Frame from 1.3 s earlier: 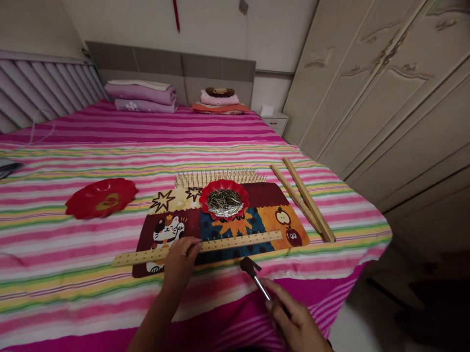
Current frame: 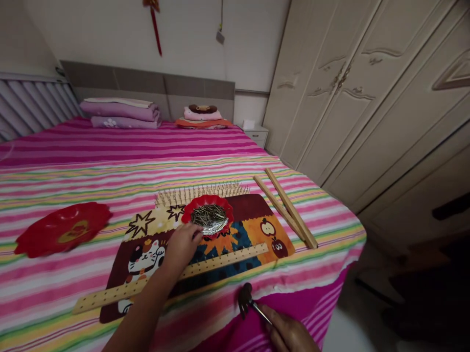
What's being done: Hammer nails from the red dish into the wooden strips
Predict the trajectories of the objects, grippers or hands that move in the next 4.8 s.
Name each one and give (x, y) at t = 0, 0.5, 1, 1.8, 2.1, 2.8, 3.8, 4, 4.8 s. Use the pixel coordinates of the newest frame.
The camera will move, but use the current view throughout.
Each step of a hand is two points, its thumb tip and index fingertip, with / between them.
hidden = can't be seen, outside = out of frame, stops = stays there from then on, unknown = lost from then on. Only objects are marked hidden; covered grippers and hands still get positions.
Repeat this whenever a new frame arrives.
claw hammer: (260, 312) (258, 309) (257, 309) (255, 311) (255, 311) (191, 286) (260, 312) (261, 311) (255, 311)
small metal nail: hidden hidden (194, 223) (172, 264) (175, 266) (175, 271) hidden hidden hidden
left hand: (200, 232)/(203, 232) (210, 228)/(211, 233) (198, 225)/(199, 222) (171, 265)/(172, 264) (173, 267)/(175, 265) (173, 272)/(175, 278) (195, 232)/(196, 232) (200, 228)/(200, 232) (150, 271)/(149, 274)
right hand: (268, 326)/(254, 308) (267, 323)/(253, 304) (267, 323)/(253, 303) (267, 326)/(254, 304) (268, 327)/(254, 304) (198, 295)/(187, 278) (271, 329)/(256, 313) (271, 325)/(256, 305) (268, 329)/(254, 305)

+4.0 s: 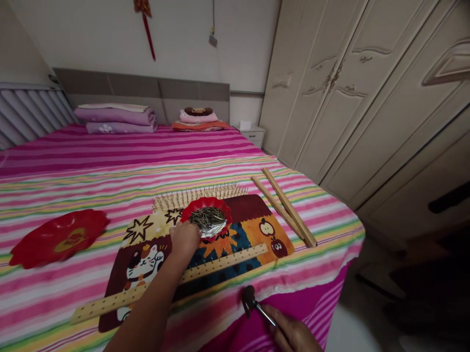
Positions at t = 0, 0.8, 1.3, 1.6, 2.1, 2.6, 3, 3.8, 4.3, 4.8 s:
claw hammer: (263, 312) (256, 312) (257, 313) (258, 313) (204, 301) (176, 289) (242, 343) (273, 323) stops
wooden strip with rows of holes: (185, 275) (185, 275) (185, 275) (185, 275) (185, 275) (185, 275) (182, 277) (232, 258) stops
small metal nail: hidden (148, 278) (162, 275) (165, 276) (165, 278) (167, 278) hidden hidden hidden hidden
left hand: (199, 230)/(199, 235) (149, 277)/(148, 279) (160, 275)/(161, 278) (163, 277)/(164, 279) (163, 279)/(167, 281) (163, 280)/(166, 282) (141, 297)/(144, 282) (189, 241)/(194, 238) (198, 231)/(199, 237) (196, 230)/(194, 230)
right hand: (273, 325)/(258, 306) (270, 330)/(255, 306) (271, 331)/(256, 306) (271, 329)/(256, 305) (209, 315)/(198, 296) (183, 298)/(170, 282) outside/(239, 336) (281, 337)/(268, 315) (280, 331)/(268, 312) (279, 331)/(267, 314)

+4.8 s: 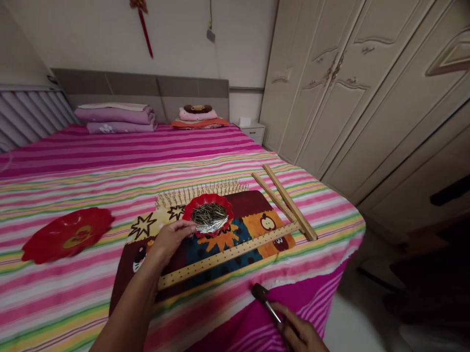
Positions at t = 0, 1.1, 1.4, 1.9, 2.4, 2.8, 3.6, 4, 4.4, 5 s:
claw hammer: (273, 313) (274, 312) (272, 313) (237, 265) (252, 291) (268, 300) stops
small metal nail: (195, 227) (214, 251) (215, 252) (216, 254) (217, 253) hidden hidden hidden hidden hidden
small metal nail: hidden hidden hidden hidden hidden hidden (199, 229) (197, 239) (194, 251) (190, 269)
left hand: (198, 226)/(196, 226) (216, 248)/(213, 248) (216, 251)/(216, 251) (216, 254)/(217, 255) (216, 255)/(217, 255) (200, 230)/(202, 231) (197, 228)/(197, 231) (164, 276)/(159, 284) (159, 288)/(156, 295) (188, 270)/(188, 271)
right hand: (280, 320)/(268, 305) (279, 319)/(268, 307) (276, 323)/(266, 309) (240, 271)/(234, 257) (262, 303)/(248, 284) (277, 314)/(264, 295) stops

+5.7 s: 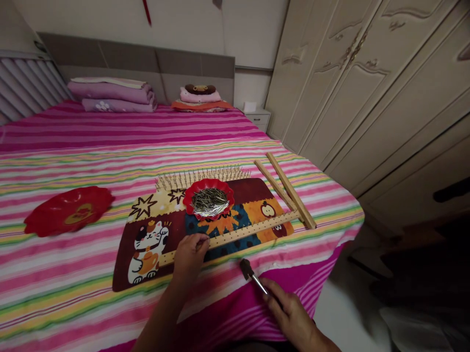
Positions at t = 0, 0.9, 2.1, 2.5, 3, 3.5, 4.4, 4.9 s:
claw hammer: (259, 284) (249, 277) (262, 278) (262, 278) (260, 279) (262, 279) (263, 280) (238, 265)
small metal nail: hidden hidden hidden (199, 210) (187, 237) (191, 236) (201, 240) (202, 242)
left hand: (207, 240)/(208, 240) (207, 242)/(209, 241) (202, 212)/(205, 214) (197, 211)/(200, 210) (186, 238)/(184, 236) (191, 244)/(191, 235) (200, 240)/(201, 241) (200, 243)/(202, 244)
right hand: (266, 293)/(255, 280) (261, 291)/(247, 271) (271, 289)/(258, 275) (271, 289)/(259, 274) (270, 290)/(258, 272) (269, 289)/(260, 272) (269, 291)/(260, 274) (244, 277)/(235, 262)

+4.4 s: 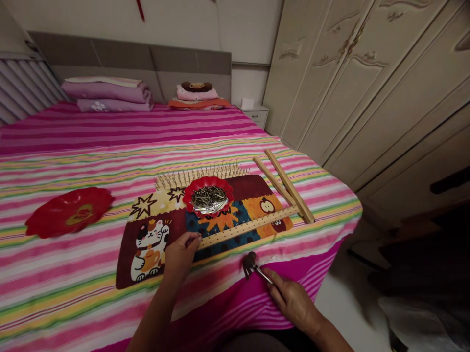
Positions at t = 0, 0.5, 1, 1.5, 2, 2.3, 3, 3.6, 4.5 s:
claw hammer: (263, 274) (238, 260) (221, 249) (263, 275) (262, 272) (261, 272) (260, 274) (260, 274) (210, 247)
small metal nail: hidden hidden hidden hidden hidden (201, 205) (189, 239) (193, 239) (195, 242)
left hand: (201, 237)/(201, 238) (200, 240)/(203, 241) (200, 240)/(203, 242) (192, 220)/(195, 218) (202, 209)/(204, 213) (200, 205)/(202, 208) (191, 238)/(188, 240) (192, 238)/(190, 239) (193, 244)/(195, 244)
right hand: (270, 284)/(260, 268) (244, 271)/(235, 257) (228, 259)/(218, 245) (271, 285)/(260, 269) (269, 283)/(258, 267) (269, 284)/(257, 268) (269, 286)/(258, 269) (269, 285)/(260, 269) (214, 255)/(205, 242)

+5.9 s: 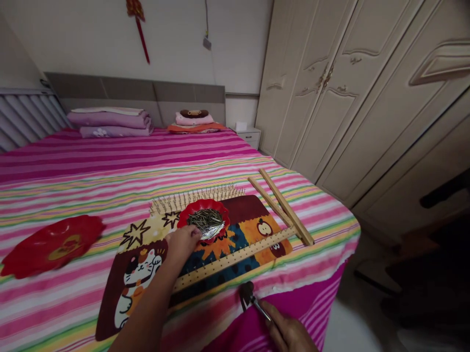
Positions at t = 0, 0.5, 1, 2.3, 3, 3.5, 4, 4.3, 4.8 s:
claw hammer: (261, 309) (259, 309) (258, 310) hidden (197, 284) (264, 310) (264, 307) (264, 308) (264, 311)
small metal nail: (201, 233) (173, 255) (171, 274) (182, 276) (183, 277) hidden hidden hidden hidden
small metal nail: hidden hidden hidden hidden hidden hidden hidden (199, 228) (187, 234)
left hand: (198, 233)/(200, 237) (175, 254)/(172, 249) (168, 277)/(169, 274) (181, 278)/(182, 281) (181, 279)/(183, 283) (181, 250)/(184, 247) (198, 233)/(200, 238) (197, 232)/(199, 235) (188, 235)/(186, 235)

